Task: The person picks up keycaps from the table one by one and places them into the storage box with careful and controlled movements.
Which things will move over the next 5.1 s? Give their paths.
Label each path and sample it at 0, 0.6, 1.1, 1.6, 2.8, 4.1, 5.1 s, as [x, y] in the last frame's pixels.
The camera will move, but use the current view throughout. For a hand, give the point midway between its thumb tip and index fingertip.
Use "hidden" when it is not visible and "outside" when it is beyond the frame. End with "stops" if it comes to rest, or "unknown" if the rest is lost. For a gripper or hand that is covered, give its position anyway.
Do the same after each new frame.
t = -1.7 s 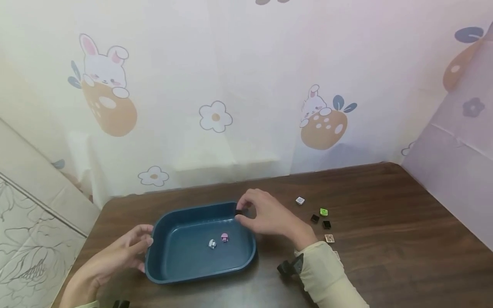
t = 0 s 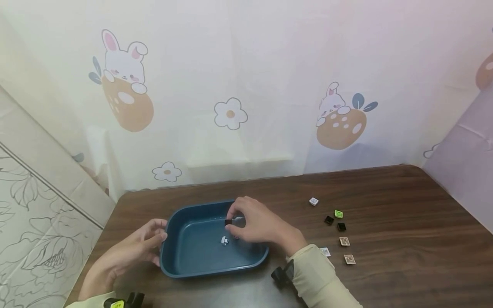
right hand: [235, 227] [235, 229] [234, 229] [235, 227] [262, 219] [310, 230] [329, 247]

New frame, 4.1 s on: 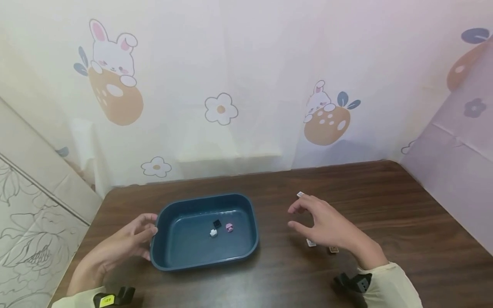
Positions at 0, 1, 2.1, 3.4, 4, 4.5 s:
white square keycap: [311, 242] [311, 242] [312, 239] [301, 234] [294, 230] [287, 228]
right hand: [298, 221] [316, 237] [319, 245] [308, 238] [302, 234] [295, 232]

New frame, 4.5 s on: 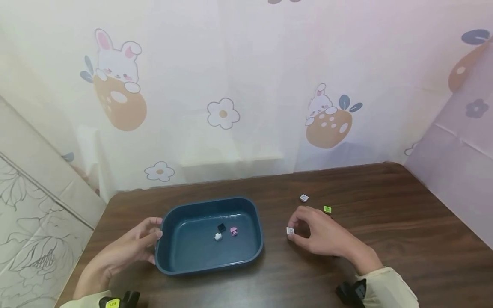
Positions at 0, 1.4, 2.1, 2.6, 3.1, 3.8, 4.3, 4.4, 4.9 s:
white square keycap: [290, 231] [269, 224] [257, 223] [246, 223] [233, 226] [226, 231] [226, 231] [226, 231] [226, 242]
right hand: [298, 235] [277, 228] [263, 227] [252, 227] [240, 231] [235, 235] stops

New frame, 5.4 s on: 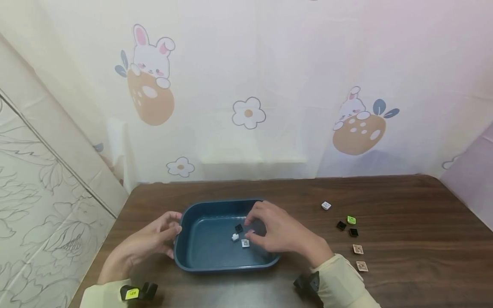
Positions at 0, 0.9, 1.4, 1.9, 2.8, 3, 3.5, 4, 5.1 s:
right hand: [253, 233] [261, 230] [276, 227] [295, 228] [309, 227] [312, 227] [327, 231] [345, 233] [363, 247]

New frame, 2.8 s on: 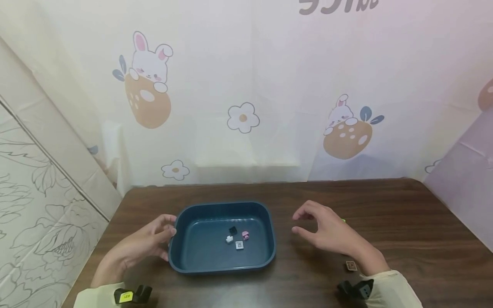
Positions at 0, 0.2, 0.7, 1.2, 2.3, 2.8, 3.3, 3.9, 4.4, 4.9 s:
beige patterned keycap: [347, 247] [347, 247] [347, 247] [347, 247] [347, 247] [348, 247] [349, 248] [346, 243] [344, 241] [334, 236]
right hand: [301, 227] [304, 227] [318, 231] [335, 233] [353, 246] [353, 250] [354, 252] [352, 248] [349, 245] [339, 241]

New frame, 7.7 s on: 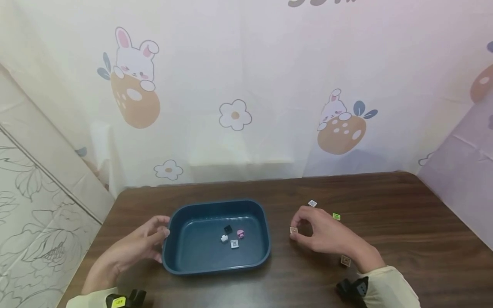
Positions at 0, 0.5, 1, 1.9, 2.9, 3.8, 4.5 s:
beige patterned keycap: [293, 230] [291, 230] [287, 229] [275, 225] [252, 221] [244, 223] hidden
right hand: [301, 235] [299, 235] [295, 233] [281, 230] [259, 226] [250, 229] [245, 229]

